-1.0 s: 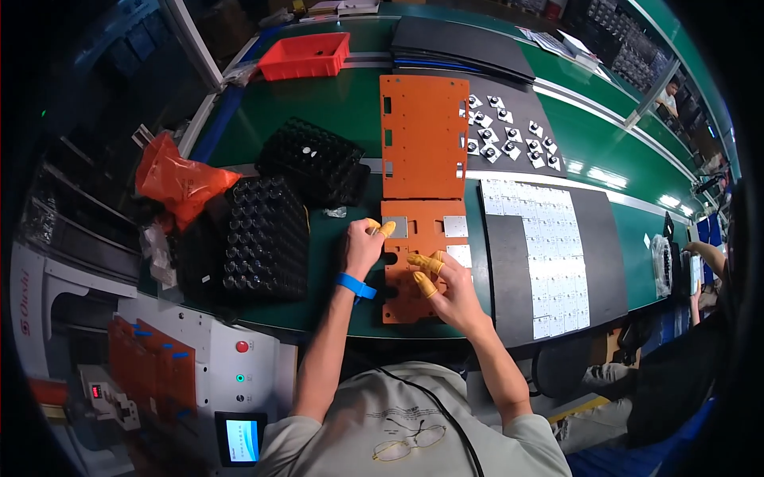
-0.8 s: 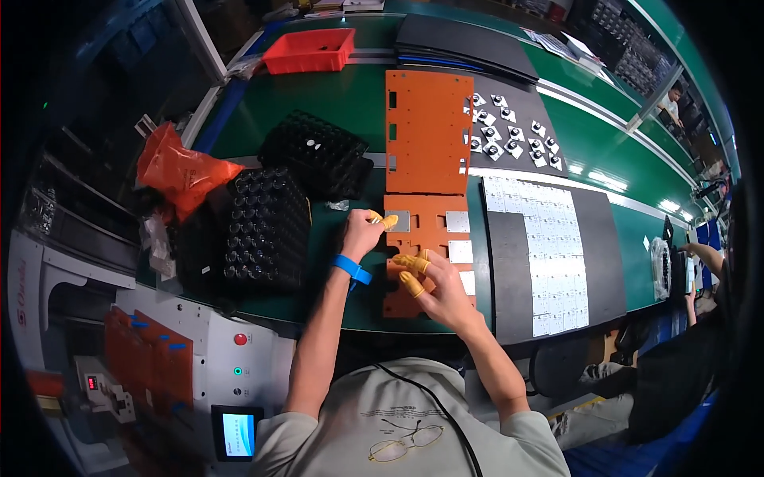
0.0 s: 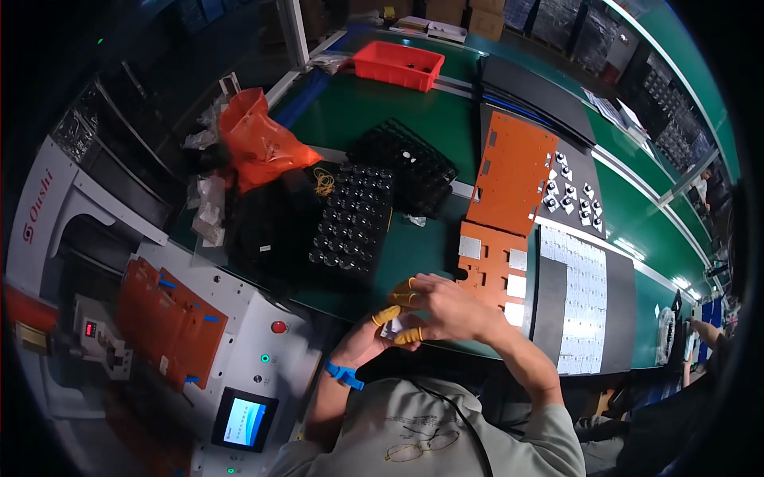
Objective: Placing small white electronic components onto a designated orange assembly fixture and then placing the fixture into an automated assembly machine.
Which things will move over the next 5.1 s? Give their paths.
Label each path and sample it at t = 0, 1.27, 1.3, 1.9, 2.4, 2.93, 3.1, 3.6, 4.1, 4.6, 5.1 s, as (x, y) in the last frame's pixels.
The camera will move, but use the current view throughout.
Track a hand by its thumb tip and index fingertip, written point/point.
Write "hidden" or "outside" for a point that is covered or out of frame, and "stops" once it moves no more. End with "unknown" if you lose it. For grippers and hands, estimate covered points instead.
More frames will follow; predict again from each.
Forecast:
small white square board: (395, 323) (418, 310) (419, 311) (424, 310) (458, 304) (456, 276) (458, 276) (467, 273) stops
small white square board: hidden (395, 314) (396, 315) (396, 316) (419, 311) (428, 310) (431, 310) (440, 310) (399, 318) (394, 306) (416, 315)
small round black lens: hidden hidden hidden hidden hidden hidden hidden hidden hidden (403, 273) (424, 304)
left hand: (388, 303)/(411, 306) (403, 307)/(422, 287) (407, 310)/(424, 288) (427, 316)/(421, 288) (442, 301)/(442, 288) (449, 272)/(440, 269) (452, 278)/(441, 274) (432, 310)/(442, 297) (384, 318)/(399, 304) (389, 315)/(387, 283) (420, 333)/(405, 289)
right hand: (406, 331)/(402, 300) (438, 316)/(439, 295) (439, 316)/(440, 295) (448, 317)/(459, 315) (451, 313)/(460, 296) (500, 317)/(514, 292) (500, 320)/(512, 296) (436, 328)/(439, 294) (390, 181)/(393, 163) (412, 280)/(409, 259) (434, 314)/(432, 292)

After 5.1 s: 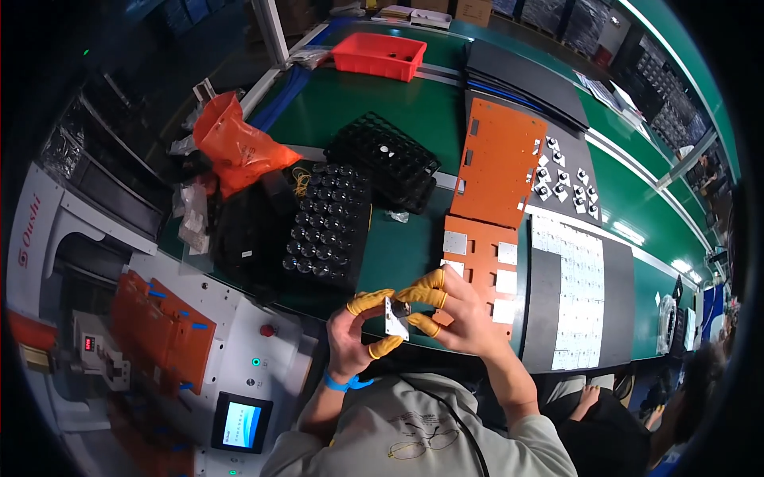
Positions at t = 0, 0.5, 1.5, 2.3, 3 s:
small white square board: (395, 320) (401, 314) (438, 299) (441, 304) hidden
orange hinged fixture lid: (500, 162) (500, 162) (500, 162) (500, 162) (486, 274)
left hand: (399, 338)/(383, 293) (405, 331)/(395, 290) (418, 307)/(423, 295) (435, 304)/(422, 304) (433, 334)/(417, 316)
right hand: (413, 319)/(409, 296) (421, 321)/(415, 299) (433, 311)/(435, 287) (488, 307)/(493, 288) (515, 306)/(522, 289)

